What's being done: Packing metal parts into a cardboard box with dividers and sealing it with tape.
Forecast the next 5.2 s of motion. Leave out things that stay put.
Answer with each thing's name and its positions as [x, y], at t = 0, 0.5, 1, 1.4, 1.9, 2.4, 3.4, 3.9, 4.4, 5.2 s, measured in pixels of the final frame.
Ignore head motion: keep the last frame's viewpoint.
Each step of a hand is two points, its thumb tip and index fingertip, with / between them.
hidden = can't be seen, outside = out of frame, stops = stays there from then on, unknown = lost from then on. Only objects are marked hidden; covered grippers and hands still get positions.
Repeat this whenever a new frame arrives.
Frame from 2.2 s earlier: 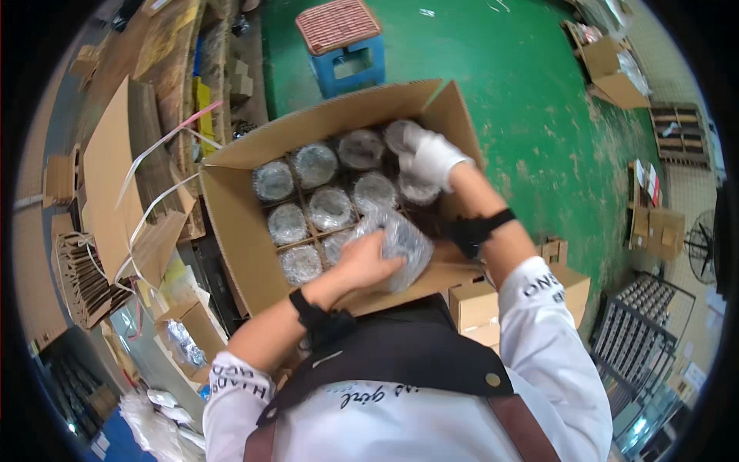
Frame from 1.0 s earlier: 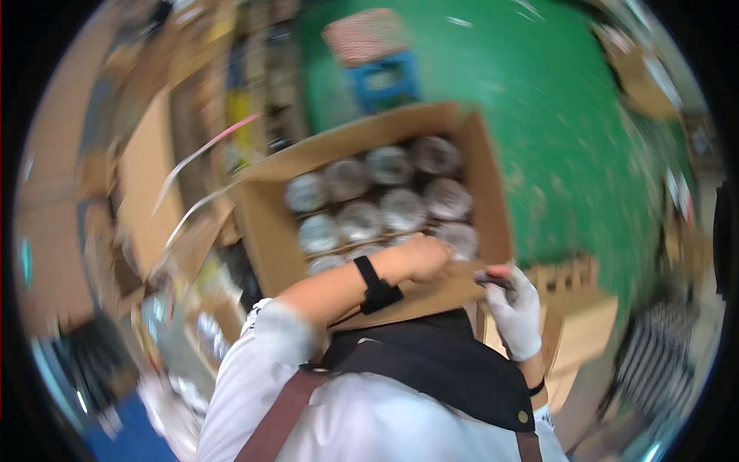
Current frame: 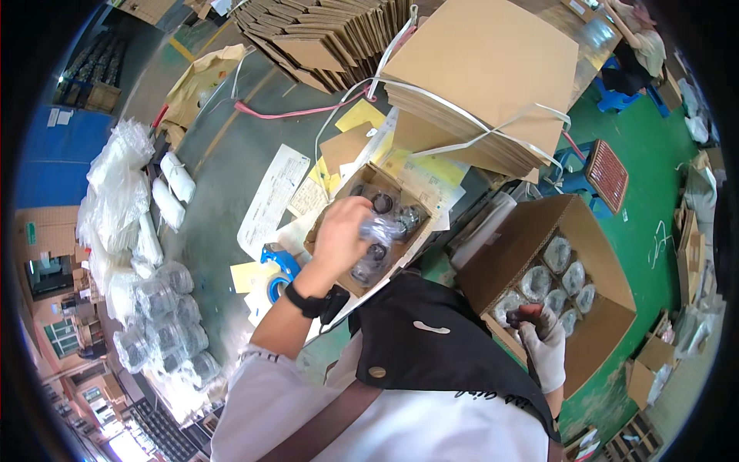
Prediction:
bunch of bagged metal rings: [381, 228] [516, 247] [553, 292] [547, 280] [518, 269] [507, 282] [517, 298] [529, 308] hidden hidden
left hand: [375, 235]/[369, 216] [527, 260]/[532, 242] [559, 303]/[556, 299] [555, 287]/[553, 282] [530, 273]/[526, 266] [514, 283]/[512, 277] [527, 296]/[526, 290] [539, 307]/[538, 297] [528, 298]/[522, 289] [348, 223]/[347, 213]
right hand: [524, 325]/[523, 310] [529, 269]/[536, 264] [572, 305]/[563, 304] [565, 287]/[558, 287] [552, 268]/[544, 273] [529, 249]/[524, 251] [537, 292]/[534, 290] [548, 311]/[553, 303] [563, 318]/[560, 319] [600, 301]/[602, 291]

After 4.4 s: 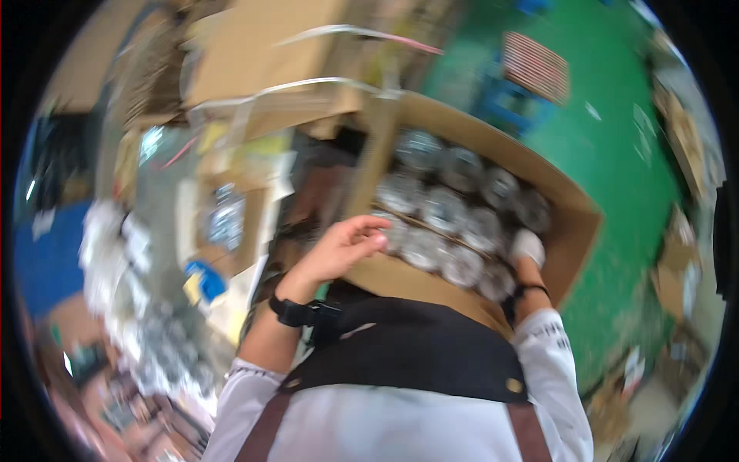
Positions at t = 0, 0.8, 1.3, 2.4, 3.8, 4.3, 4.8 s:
bunch of bagged metal rings: hidden [218, 224] [215, 195] [413, 240] [227, 238] [220, 228] [220, 228]
white plastic strapping: [248, 100] [248, 100] [248, 100] [248, 100] [248, 100] [248, 100] [318, 125]
left hand: [381, 232]/[385, 223] [212, 220]/[214, 212] [200, 189]/[209, 178] [419, 238]/[428, 223] [239, 233]/[226, 223] [265, 166]/[242, 132] [299, 151]/[298, 146]
right hand: [523, 244]/[523, 245] [486, 208]/[491, 194] [236, 233]/[244, 202] [466, 275]/[478, 261] [407, 221]/[411, 223] [445, 230]/[453, 215] [438, 260]/[456, 232]

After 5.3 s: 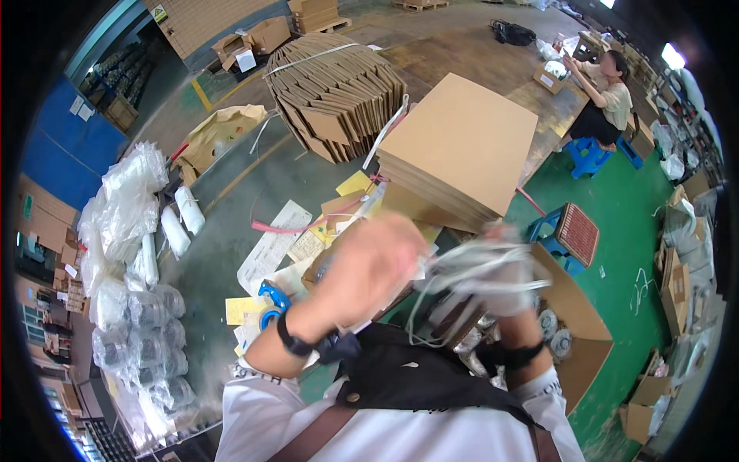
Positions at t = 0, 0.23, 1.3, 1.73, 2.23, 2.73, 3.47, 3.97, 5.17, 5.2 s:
white plastic strapping: [473, 271] [650, 293] [397, 128] [372, 38] [378, 48] [305, 129] [269, 158] [190, 100] hidden hidden
pink plastic strap: [294, 228] [294, 228] [395, 184] [331, 106] [447, 5] [243, 144] [171, 175] [174, 107] hidden hidden
flat cardboard sheet: [462, 139] [462, 139] [462, 139] [462, 139] [462, 139] [462, 139] [462, 139] [462, 139] [560, 182] [593, 213]
left hand: [411, 263]/[411, 253] [363, 147]/[367, 159] [374, 170]/[373, 155] [361, 131]/[359, 97] [369, 112]/[376, 131] [251, 159]/[281, 154] [277, 178]/[282, 180] [188, 145]/[179, 146] [435, 179]/[435, 172] [454, 214]/[458, 199]
right hand: [500, 239]/[489, 241] [627, 263]/[614, 265] [422, 158]/[415, 163] [383, 64]/[379, 70] outside [364, 119]/[362, 123] [284, 165]/[270, 156] [483, 217]/[477, 208] [612, 293]/[608, 265] [627, 315]/[626, 292]

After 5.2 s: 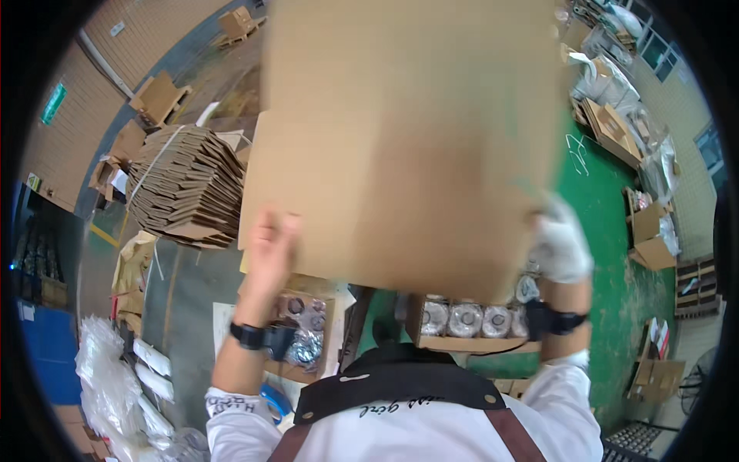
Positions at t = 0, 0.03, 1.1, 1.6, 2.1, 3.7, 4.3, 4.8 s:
large cardboard box with dividers: [473, 321] [473, 321] [473, 321] [502, 281] [428, 307] [470, 284] stops
flat cardboard sheet: [410, 144] [465, 153] [475, 282] [478, 309] hidden hidden hidden hidden
blue tape dispenser: [275, 400] [275, 400] [275, 400] [275, 400] [275, 400] [514, 288] [448, 280] [451, 285]
left hand: [293, 224]/[293, 214] [329, 243]/[327, 224] [501, 301]/[452, 288] [490, 339]/[471, 326] [427, 274]/[430, 261] [482, 275]/[488, 282] [400, 272]/[398, 273] [421, 272]/[406, 280]
right hand: [535, 219]/[517, 189] [568, 229]/[555, 201] [506, 333]/[507, 301] [516, 292]/[514, 271] [407, 358]/[390, 359] [519, 290]/[514, 279] [467, 286]/[463, 271] [467, 294]/[470, 289]

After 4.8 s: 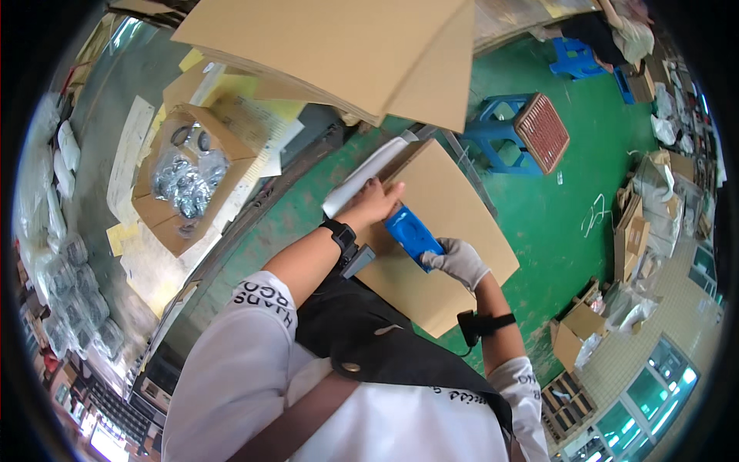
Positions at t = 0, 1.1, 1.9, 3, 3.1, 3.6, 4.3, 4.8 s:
large cardboard box with dividers: [427, 237] [427, 237] [427, 237] [412, 237] [401, 243] [409, 273] [342, 389] [337, 393]
blue tape dispenser: [412, 237] [495, 317] [154, 228] hidden hidden hidden hidden hidden
left hand: [393, 182]/[372, 175] [477, 294]/[481, 292] [208, 232]/[178, 224] [426, 91]/[418, 96] [425, 89]/[418, 93] [461, 137]/[448, 139] [430, 365]/[420, 362] [400, 386]/[393, 383]
right hand: [419, 254]/[425, 247] [490, 312]/[486, 317] [488, 298]/[496, 294] [409, 302]/[396, 297] [399, 305]/[387, 299] [405, 307]/[387, 294] [285, 369]/[285, 352] [298, 377]/[301, 365]

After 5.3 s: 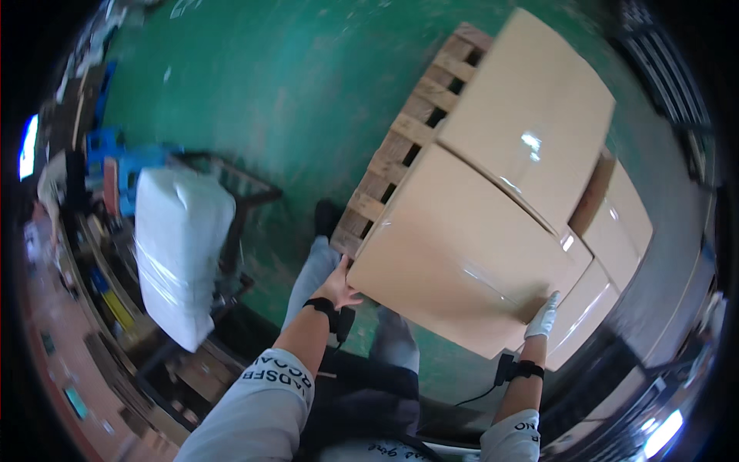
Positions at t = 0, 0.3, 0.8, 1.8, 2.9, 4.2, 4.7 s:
large cardboard box with dividers: [462, 252] [446, 259] [453, 260] [456, 262] [471, 262] stops
left hand: [332, 255]/[347, 267] [359, 257]/[375, 264] [356, 259]/[373, 265] [360, 266]/[375, 269] [196, 293]/[205, 298] [301, 210]/[303, 208] [479, 167]/[501, 152]
right hand: [545, 289]/[532, 291] [574, 262]/[561, 265] [578, 264]/[564, 265] [580, 259]/[569, 264] [370, 307]/[374, 309] [492, 447]/[491, 446] [338, 246]/[327, 236]

